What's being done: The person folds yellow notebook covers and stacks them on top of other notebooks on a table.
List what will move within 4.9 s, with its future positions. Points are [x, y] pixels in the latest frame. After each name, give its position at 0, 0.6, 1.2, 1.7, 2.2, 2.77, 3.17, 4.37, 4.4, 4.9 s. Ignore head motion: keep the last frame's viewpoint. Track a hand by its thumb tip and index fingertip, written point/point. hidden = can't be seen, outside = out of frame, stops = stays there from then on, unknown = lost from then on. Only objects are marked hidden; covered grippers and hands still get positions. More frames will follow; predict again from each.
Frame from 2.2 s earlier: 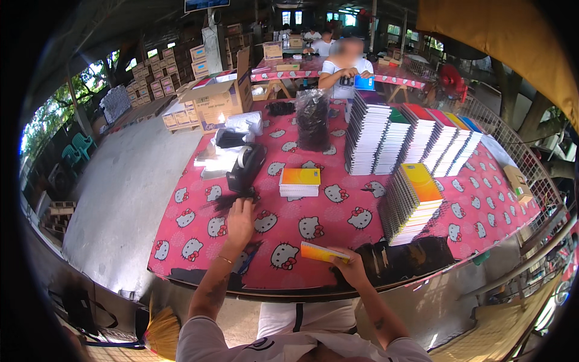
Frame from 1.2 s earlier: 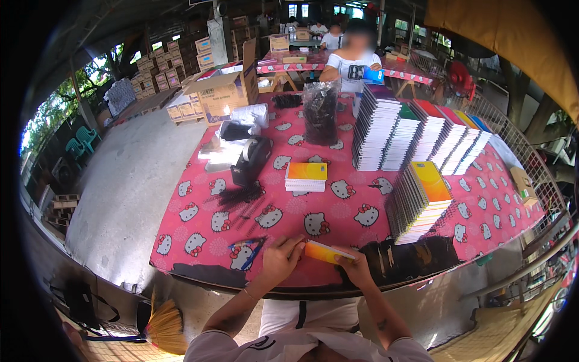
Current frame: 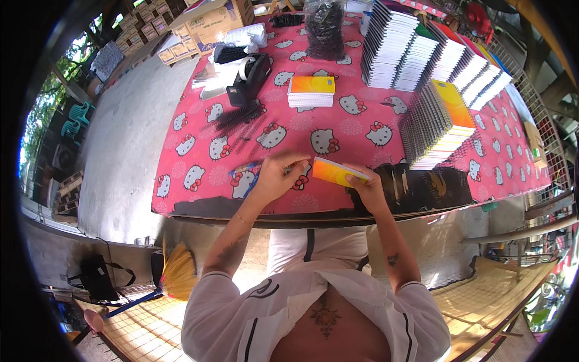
yellow-orange notebook: [339, 173] [340, 173] [339, 175] [340, 175] [343, 171] [339, 173] [331, 176] stops
black spiral coil: [299, 160] [304, 159] [301, 162] [306, 159] [318, 150] [316, 158] [320, 166] [327, 165] stops
left hand: [305, 163]/[308, 155] [320, 167]/[319, 145] [313, 170]/[315, 160] [319, 169]/[321, 147] [332, 194]/[325, 158] [334, 203]/[331, 174] [341, 200]/[335, 167] [343, 176]/[344, 163] [343, 175]/[343, 164] [342, 177]/[342, 169]
right hand: [347, 176]/[343, 166] [348, 176]/[344, 166] [348, 176]/[342, 168] [349, 175]/[344, 166] [346, 172]/[343, 160] [343, 175]/[338, 165] [337, 180]/[334, 170] [331, 179]/[333, 174] [331, 179]/[333, 174] [347, 179]/[346, 173]

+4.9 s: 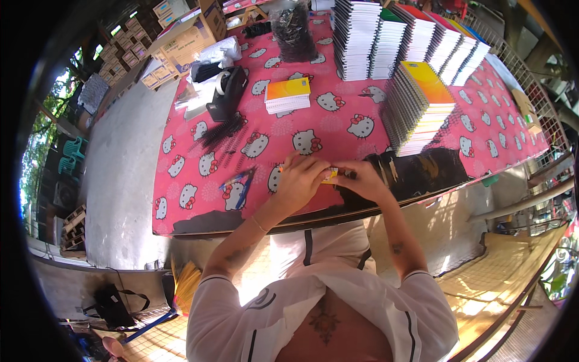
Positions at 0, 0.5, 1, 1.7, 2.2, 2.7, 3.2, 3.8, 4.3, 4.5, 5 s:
yellow-orange notebook: [312, 172] [316, 176] [433, 78] [428, 80] stops
yellow-orange notebook: [288, 89] [288, 89] [288, 89] [280, 91] [311, 119] [306, 115] [322, 168] [321, 167] [324, 168] stops
short stack of yellow notebooks: [288, 98] [288, 98] [288, 98] [279, 99] [308, 124] [304, 123] stops
black spiral coil: [314, 166] [321, 168] [417, 80] hidden hidden hidden hidden hidden hidden hidden hidden
black spiral coil: hidden hidden hidden hidden hidden hidden hidden [232, 142] [277, 164] [278, 163] [290, 155]
left hand: [328, 174]/[326, 166] [323, 174]/[323, 166] [413, 84]/[426, 79] [263, 89]/[262, 93] [296, 124]/[281, 118] [302, 120]/[303, 115] [308, 168]/[310, 154] [255, 138]/[252, 129] [289, 165]/[289, 154] [296, 164]/[294, 152] [314, 176]/[295, 147]
right hand: [334, 175]/[332, 170] [335, 165]/[336, 161] [440, 107]/[451, 92] [334, 103]/[335, 96] [320, 119]/[326, 109] [336, 129]/[341, 119] [329, 172]/[333, 147] [332, 169]/[328, 160] stops

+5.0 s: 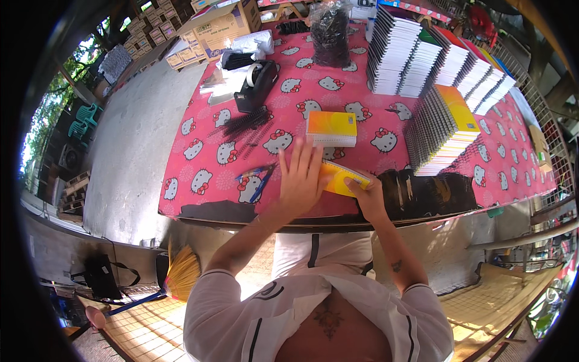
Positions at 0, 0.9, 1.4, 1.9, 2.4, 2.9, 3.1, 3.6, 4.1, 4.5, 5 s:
yellow-orange notebook: [344, 180] [334, 181] [337, 176] [331, 181] [332, 181] [334, 182] [348, 169] [463, 100] [457, 99] [459, 107] [459, 107]
black spiral coil: [312, 158] [323, 167] [332, 167] [331, 173] [335, 174] [339, 175] [350, 163] [445, 97] hidden hidden hidden
left hand: [332, 183]/[319, 151] [338, 201]/[330, 170] [349, 205]/[341, 170] [356, 204]/[349, 171] [349, 183]/[349, 175] [345, 184]/[344, 175] [350, 170]/[350, 159] [457, 87]/[460, 77] [458, 81]/[437, 82] [428, 73]/[424, 73] [420, 104]/[415, 103]
right hand: [347, 180]/[345, 171] [340, 182]/[339, 174] [341, 180]/[339, 170] [339, 186]/[336, 175] [359, 182]/[355, 175] [353, 180]/[356, 174] [364, 177]/[372, 158] [472, 110]/[471, 100] [454, 114]/[456, 110] [499, 112]/[485, 95] [471, 123]/[454, 118]

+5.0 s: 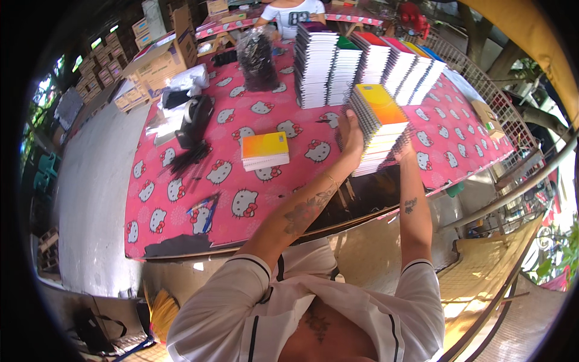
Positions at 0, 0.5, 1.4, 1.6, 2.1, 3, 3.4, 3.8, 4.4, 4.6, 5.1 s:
yellow-orange notebook: [264, 144] [263, 147] [283, 180] [270, 182] [275, 184] [272, 188] [276, 189] [278, 196] [278, 201] stops
black spiral coil: hidden hidden hidden hidden [205, 163] [249, 185] [254, 186] [251, 192] stops
left hand: [347, 110]/[346, 111] [269, 167]/[271, 156] [280, 185]/[284, 168] [276, 194]/[271, 172] [220, 166]/[218, 157] [263, 190]/[262, 174] [262, 190]/[263, 181] [267, 195]/[265, 187] [263, 198]/[260, 192] [262, 198]/[262, 186] [263, 199]/[260, 186]
right hand: [404, 117]/[387, 116] [333, 177]/[331, 157] [297, 188]/[301, 168] [287, 187]/[291, 173] [294, 190]/[290, 183] [293, 193]/[287, 186] [294, 194]/[288, 185] [293, 200]/[287, 190] [290, 204]/[284, 194] [290, 204]/[284, 194] [284, 205]/[278, 196]

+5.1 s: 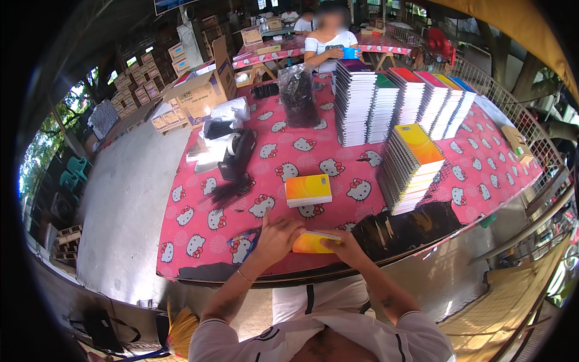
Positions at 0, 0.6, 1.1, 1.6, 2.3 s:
left hand: [301, 236]/[299, 224] [313, 245]/[293, 217] [311, 251]/[303, 226] [308, 234]/[304, 223] [323, 248]/[306, 218]

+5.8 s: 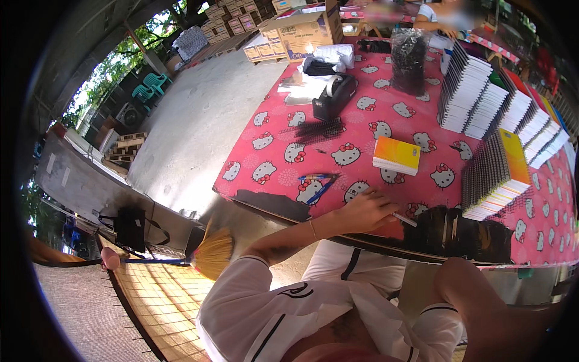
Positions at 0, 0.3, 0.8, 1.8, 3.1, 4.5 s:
left hand: [394, 220]/[397, 209] [398, 219]/[401, 207] [400, 219]/[404, 192] [391, 225]/[395, 201] [394, 208]/[398, 200] [392, 226]/[391, 195]

